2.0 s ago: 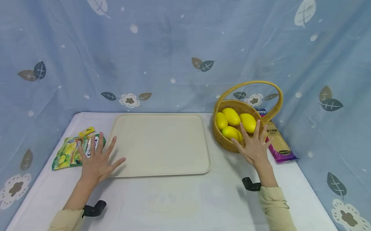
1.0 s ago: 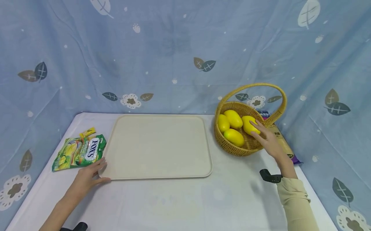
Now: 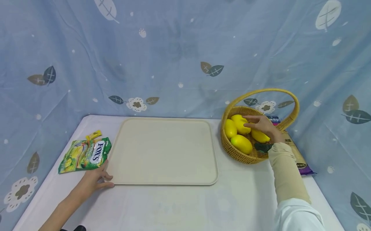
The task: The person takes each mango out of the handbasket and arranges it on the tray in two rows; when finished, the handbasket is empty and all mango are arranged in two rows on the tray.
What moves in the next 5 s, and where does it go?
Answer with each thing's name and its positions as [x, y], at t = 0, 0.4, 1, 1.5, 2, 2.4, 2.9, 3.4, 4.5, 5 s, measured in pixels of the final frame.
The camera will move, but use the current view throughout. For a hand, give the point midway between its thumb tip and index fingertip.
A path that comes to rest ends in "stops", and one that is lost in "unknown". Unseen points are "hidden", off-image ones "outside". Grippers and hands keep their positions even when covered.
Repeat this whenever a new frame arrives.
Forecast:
beige rectangular tray: [164, 151] [165, 151] [162, 159] [161, 162] stops
yellow mango: [240, 124] [240, 123] [240, 125] [240, 126] [241, 126] [245, 125] [247, 125] [249, 127] [239, 139] [220, 150]
left hand: [112, 183] [109, 189] [103, 200] stops
right hand: [245, 121] [245, 124] [245, 125] [243, 126] [244, 126] [249, 125] [253, 124] [256, 126] [246, 137] [227, 149]

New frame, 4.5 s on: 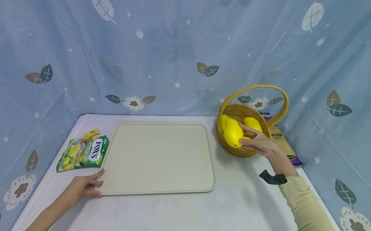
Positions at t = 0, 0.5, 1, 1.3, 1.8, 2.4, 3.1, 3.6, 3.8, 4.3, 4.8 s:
yellow mango: [233, 133] [215, 144] [196, 146] [187, 144] [170, 139] [156, 135] [139, 133] [136, 134] [137, 134] [136, 134] [133, 134]
right hand: [240, 132] [222, 144] [201, 147] [192, 145] [175, 140] [160, 135] [141, 133] stops

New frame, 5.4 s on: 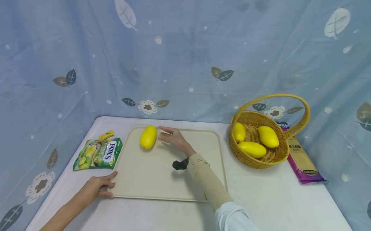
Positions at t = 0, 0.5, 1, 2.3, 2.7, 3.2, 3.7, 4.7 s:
yellow mango: [239, 132] [239, 132] [239, 132] [240, 133] [244, 133] [248, 134] [247, 132] [251, 131]
right hand: [160, 133] [197, 136] [243, 137] [244, 129] [247, 130] [252, 130] [252, 130] [258, 128]

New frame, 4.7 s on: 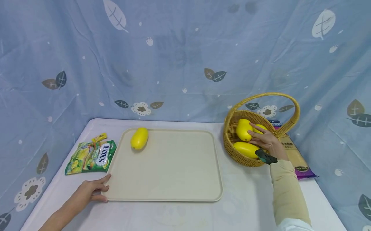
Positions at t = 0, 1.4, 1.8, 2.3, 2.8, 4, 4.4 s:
yellow mango: [244, 130] [235, 148] [218, 153] [198, 150] [185, 142] [178, 139] [178, 138]
right hand: [251, 127] [244, 148] [226, 152] [205, 150] [190, 142] [182, 139] [182, 137]

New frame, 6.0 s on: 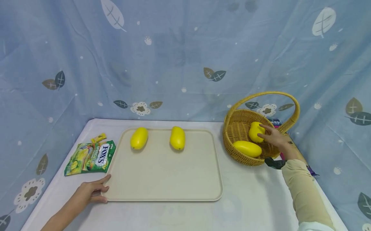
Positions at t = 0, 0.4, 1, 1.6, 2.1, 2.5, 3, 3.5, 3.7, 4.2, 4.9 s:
yellow mango: [257, 132] [254, 131] [254, 130] [256, 129] [256, 129] [255, 130] [253, 136] [239, 150] [232, 154] [211, 164] [185, 166]
right hand: [261, 130] [259, 128] [260, 129] [264, 128] [266, 129] [265, 131] [263, 138] [249, 154] [243, 158] [219, 168] [193, 169]

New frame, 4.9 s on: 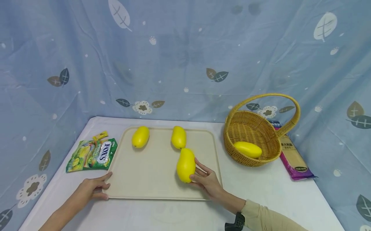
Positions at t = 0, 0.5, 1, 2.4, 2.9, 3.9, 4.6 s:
yellow mango: [186, 166] [169, 168] [147, 169] [132, 169] stops
right hand: [194, 168] [176, 170] [153, 170] [136, 172] [135, 173] [204, 166] [238, 139]

